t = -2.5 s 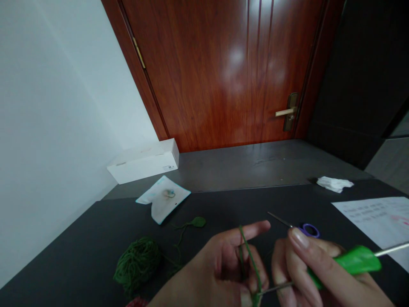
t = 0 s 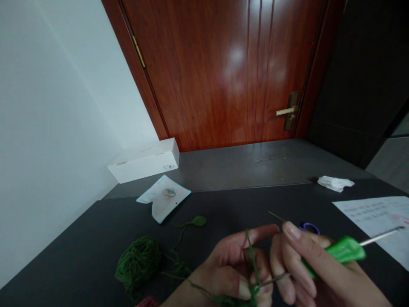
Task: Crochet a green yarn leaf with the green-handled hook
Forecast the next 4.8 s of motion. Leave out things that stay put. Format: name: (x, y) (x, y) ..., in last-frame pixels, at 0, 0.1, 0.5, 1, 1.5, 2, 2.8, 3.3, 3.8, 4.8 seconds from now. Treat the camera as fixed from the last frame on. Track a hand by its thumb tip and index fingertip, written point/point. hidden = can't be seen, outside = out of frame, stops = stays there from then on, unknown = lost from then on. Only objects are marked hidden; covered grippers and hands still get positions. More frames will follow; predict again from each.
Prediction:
green-handled crochet hook: (334, 255) (319, 247) (305, 239) (303, 238) (291, 236) (290, 244) (310, 257) (362, 298) (360, 287) (318, 301)
green crochet leaf piece with working yarn: (246, 299) (243, 299) (248, 288) (256, 264) (262, 265) (260, 264) (258, 259) (284, 272) (292, 277) outside
left hand: outside/(280, 233) (259, 302)/(280, 232) (261, 269)/(255, 208) (244, 247)/(219, 197) (247, 249)/(225, 196) (257, 261)/(225, 198) (236, 229)/(232, 201) (266, 269)/(263, 215) (209, 225)/(222, 222) (243, 288)/(264, 283)
right hand: (279, 227)/(308, 300) (275, 223)/(300, 286) (274, 212)/(289, 262) (279, 213)/(280, 250) (272, 212)/(279, 245) (276, 260)/(275, 258) (265, 258)/(289, 265) (288, 275)/(326, 298) (298, 276)/(334, 294) outside

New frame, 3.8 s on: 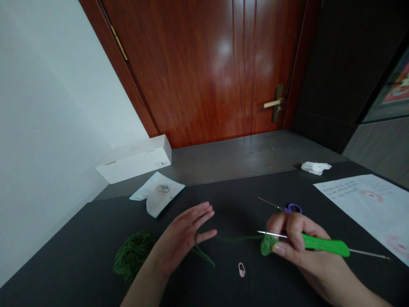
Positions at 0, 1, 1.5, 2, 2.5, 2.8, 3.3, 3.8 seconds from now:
green-handled crochet hook: (318, 244) (289, 261) (287, 275) (287, 263) (283, 266) (276, 256) (275, 252) (288, 261)
green crochet leaf piece with working yarn: (268, 245) (253, 276) (249, 275) (247, 273) (246, 278) (248, 281) (248, 280) (246, 274)
left hand: (199, 212)/(212, 209) (227, 259)/(247, 255) (243, 269)/(229, 222) (245, 272)/(223, 223) (245, 277)/(219, 224) (249, 282)/(223, 224) (247, 281)/(226, 228) (249, 281)/(217, 224)
right hand: (272, 243)/(299, 254) (260, 273)/(279, 277) (258, 285)/(267, 285) (269, 253)/(261, 274) (264, 258)/(263, 279) (268, 233)/(258, 270) (263, 231)/(257, 265) (266, 242)/(263, 278)

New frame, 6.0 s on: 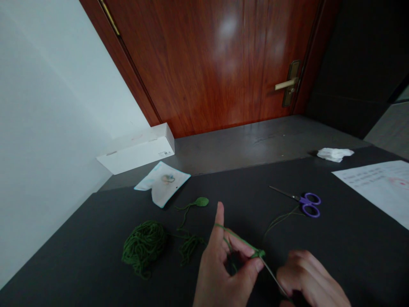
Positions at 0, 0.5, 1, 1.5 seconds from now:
green-handled crochet hook: hidden hidden (290, 283) (321, 251)
green crochet leaf piece with working yarn: (258, 255) (265, 284) (263, 272) (273, 294)
left hand: (256, 259)/(220, 205) (267, 278)/(242, 226) (263, 277)/(242, 213) (274, 303)/(263, 238)

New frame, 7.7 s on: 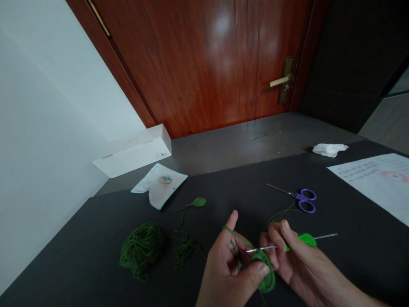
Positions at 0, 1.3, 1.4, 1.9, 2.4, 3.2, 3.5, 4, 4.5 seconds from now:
green-handled crochet hook: (299, 242) (305, 250) (317, 255) (265, 265) (280, 261) (310, 253) (304, 254) (302, 241) (315, 238)
green crochet leaf piece with working yarn: (264, 272) (265, 279) (266, 282) (263, 295) (266, 301) (263, 277) (267, 276) (275, 271) (277, 259)
left hand: (263, 262)/(236, 213) (263, 263)/(225, 211) (263, 267)/(220, 210) (268, 271)/(226, 214) outside/(245, 227) (264, 268)/(240, 215) (259, 254)/(237, 212) (235, 229)/(242, 222) (212, 214)/(216, 211)
right hand: (283, 222)/(283, 251) (276, 259)/(285, 262) (288, 240)/(282, 265) (268, 303)/(267, 299) unknown

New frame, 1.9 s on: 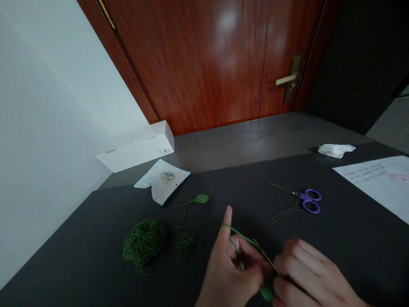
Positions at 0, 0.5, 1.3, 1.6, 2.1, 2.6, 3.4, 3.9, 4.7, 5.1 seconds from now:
green-handled crochet hook: (270, 262) (286, 258) (318, 252) (311, 252) (310, 239) (324, 236) (315, 241) (318, 242) (318, 242) (319, 248)
green crochet leaf piece with working yarn: (267, 292) (271, 297) (267, 274) (272, 273) (281, 268) (283, 256) (284, 274) (282, 268) (281, 267) (276, 265)
left hand: (273, 268)/(229, 211) (282, 306)/(249, 224) (270, 265)/(243, 213) (264, 251)/(241, 209) (239, 225)/(246, 219) (217, 210)/(220, 207) (164, 221)/(174, 232) (204, 218)/(229, 210) (174, 231)/(191, 235) (277, 279)/(262, 223)

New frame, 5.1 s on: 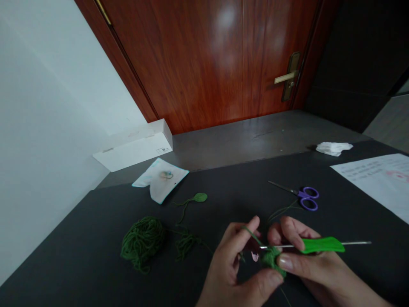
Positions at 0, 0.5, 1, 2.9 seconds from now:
green-handled crochet hook: (317, 245) (312, 237) (316, 238) (300, 286)
green crochet leaf piece with working yarn: (273, 262) (276, 284) (281, 289) (272, 289)
left hand: (275, 276)/(260, 220) (281, 283)/(261, 226) (292, 298)/(279, 243) (276, 294)/(267, 236)
right hand: (282, 257)/(293, 251) (293, 214)/(298, 253) (286, 219)/(304, 264) outside

